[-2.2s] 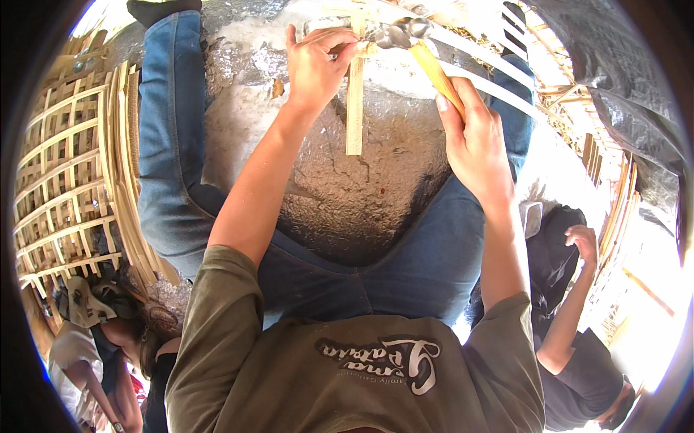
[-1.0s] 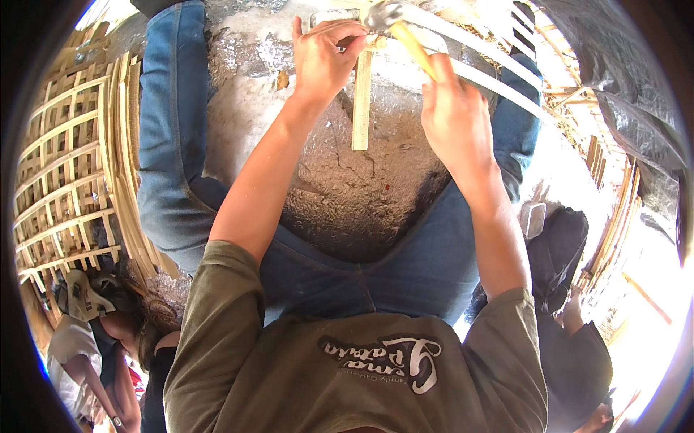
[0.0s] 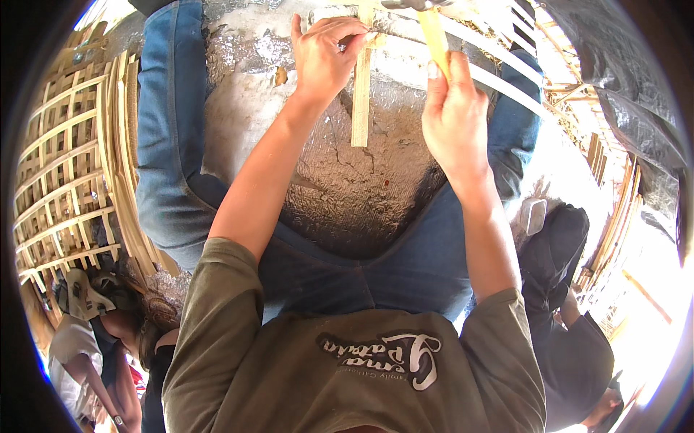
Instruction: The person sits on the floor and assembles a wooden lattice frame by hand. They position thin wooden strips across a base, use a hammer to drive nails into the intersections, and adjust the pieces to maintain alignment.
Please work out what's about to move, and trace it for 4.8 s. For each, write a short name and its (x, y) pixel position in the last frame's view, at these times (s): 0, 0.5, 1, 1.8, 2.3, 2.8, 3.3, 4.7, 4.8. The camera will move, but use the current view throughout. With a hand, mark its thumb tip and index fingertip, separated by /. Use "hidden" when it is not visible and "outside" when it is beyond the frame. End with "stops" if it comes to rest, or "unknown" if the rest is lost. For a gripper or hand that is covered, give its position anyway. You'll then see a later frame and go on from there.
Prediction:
hammer with wooden handle: (437, 45) (439, 50) (443, 37) (429, 43) (422, 46) (415, 51) (446, 48) (473, 39) (466, 42)
right hand: (428, 77)/(436, 67) (439, 72)/(444, 73) (415, 53)/(441, 42) (423, 45)/(437, 43) (432, 61)/(436, 52) (429, 68)/(437, 52) (432, 69)/(440, 55) (455, 44)/(467, 48) (438, 42)/(459, 42)

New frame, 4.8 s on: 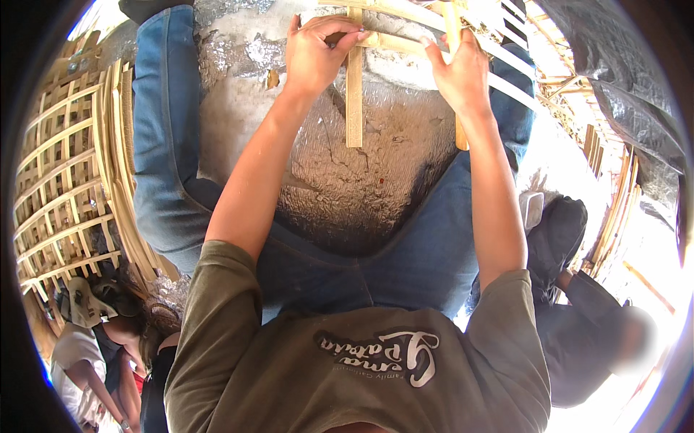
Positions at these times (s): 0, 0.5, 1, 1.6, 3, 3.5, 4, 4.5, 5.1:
hammer with wooden handle: (454, 37) (427, 41) (425, 41) (424, 42) (409, 56) stops
left hand: (362, 35)/(355, 32) (358, 35)/(353, 30) (351, 80)/(344, 98) (351, 90)/(367, 110) (373, 102)/(337, 49) (346, 106)/(375, 46) (343, 103)/(368, 40) stops
right hand: (427, 39)/(448, 38) (390, 47)/(422, 34) (387, 47)/(420, 34) (390, 47)/(420, 35) (387, 52)/(413, 48) stops

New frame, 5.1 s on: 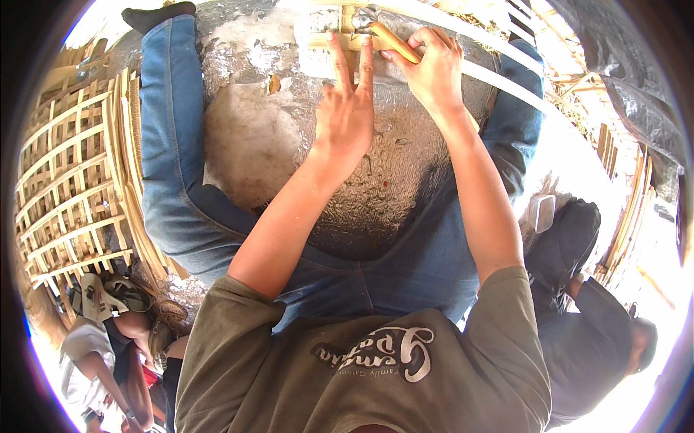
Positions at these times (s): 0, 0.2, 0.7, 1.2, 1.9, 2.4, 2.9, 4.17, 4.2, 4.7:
left hand: (343, 102)/(365, 39) (343, 103)/(366, 40) (346, 105)/(365, 41) (346, 105)/(361, 39) (347, 104)/(361, 39) (348, 103)/(358, 39) (345, 100)/(376, 42) (352, 101)/(379, 46) (352, 101)/(379, 45) (355, 94)/(379, 40)
right hand: (383, 55)/(411, 49) (384, 54)/(412, 49) (384, 51)/(412, 45) (381, 52)/(407, 43) (383, 51)/(407, 40) (384, 50)/(405, 41) (387, 53)/(405, 45) (394, 56)/(409, 47) (394, 55)/(409, 47) (406, 49)/(414, 39)

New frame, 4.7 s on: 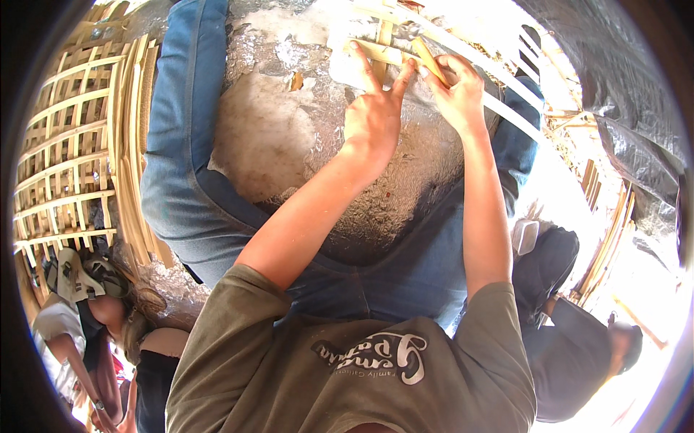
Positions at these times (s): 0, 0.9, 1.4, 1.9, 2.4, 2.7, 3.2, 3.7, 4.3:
hammer with wooden handle: (434, 68) (432, 65) (432, 65) (430, 66) (430, 64) (430, 63) (431, 63) (431, 65) (454, 68)
right hand: (427, 71)/(436, 63) (424, 68)/(434, 64) (421, 68)/(432, 66) (420, 73)/(435, 65) (416, 72)/(434, 65) (415, 70)/(433, 64) (417, 70)/(434, 63) (415, 70)/(433, 63) (445, 71)/(451, 68)

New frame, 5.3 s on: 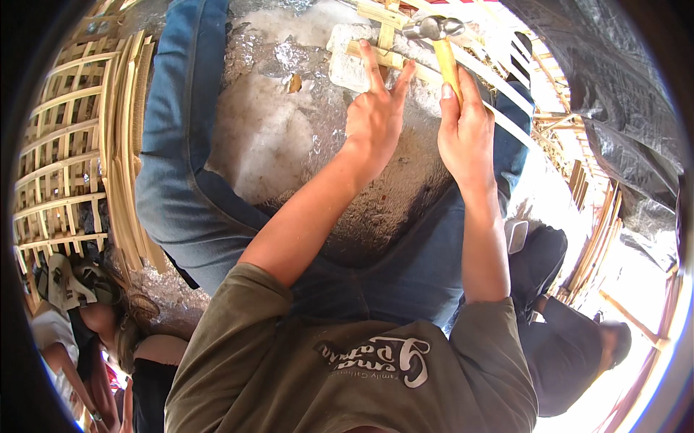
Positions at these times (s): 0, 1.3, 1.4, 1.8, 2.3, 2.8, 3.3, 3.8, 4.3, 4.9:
hammer with wooden handle: (449, 71) (446, 69) (462, 75) (476, 79) (458, 82) (492, 89) (483, 96) (496, 94) (448, 77) (484, 90)
right hand: (446, 93)/(449, 71) (442, 90)/(450, 63) (446, 93)/(455, 61) (448, 100)/(454, 68) (439, 100)/(443, 66) (472, 103)/(479, 80) (478, 123)/(488, 100) (458, 107)/(474, 74) (441, 109)/(453, 70) (467, 112)/(488, 85)

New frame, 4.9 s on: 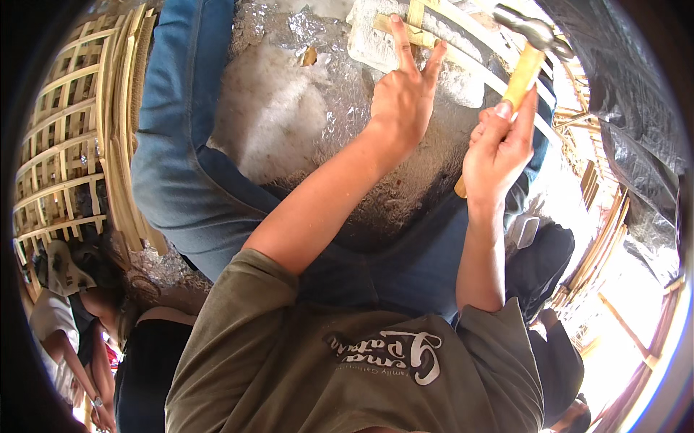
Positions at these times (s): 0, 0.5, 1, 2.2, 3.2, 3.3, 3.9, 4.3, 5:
hammer with wooden handle: (519, 82) (457, 66) (500, 70) (458, 75) (454, 73) (496, 69) (535, 150) (530, 138) (534, 140)
left hand: (406, 81)/(438, 41) (409, 86)/(435, 41) (405, 89)/(434, 46) (407, 83)/(430, 41) (411, 82)/(430, 36) (410, 84)/(434, 37) (391, 84)/(433, 40) (392, 77)/(431, 38) (377, 60)/(361, 28)
right hand: (499, 103)/(522, 78) (464, 96)/(476, 57) (462, 100)/(479, 60) (463, 102)/(481, 67) (462, 102)/(471, 52) (489, 97)/(516, 53) (540, 141)/(544, 135) (534, 131)/(548, 124) (539, 132)/(550, 126)

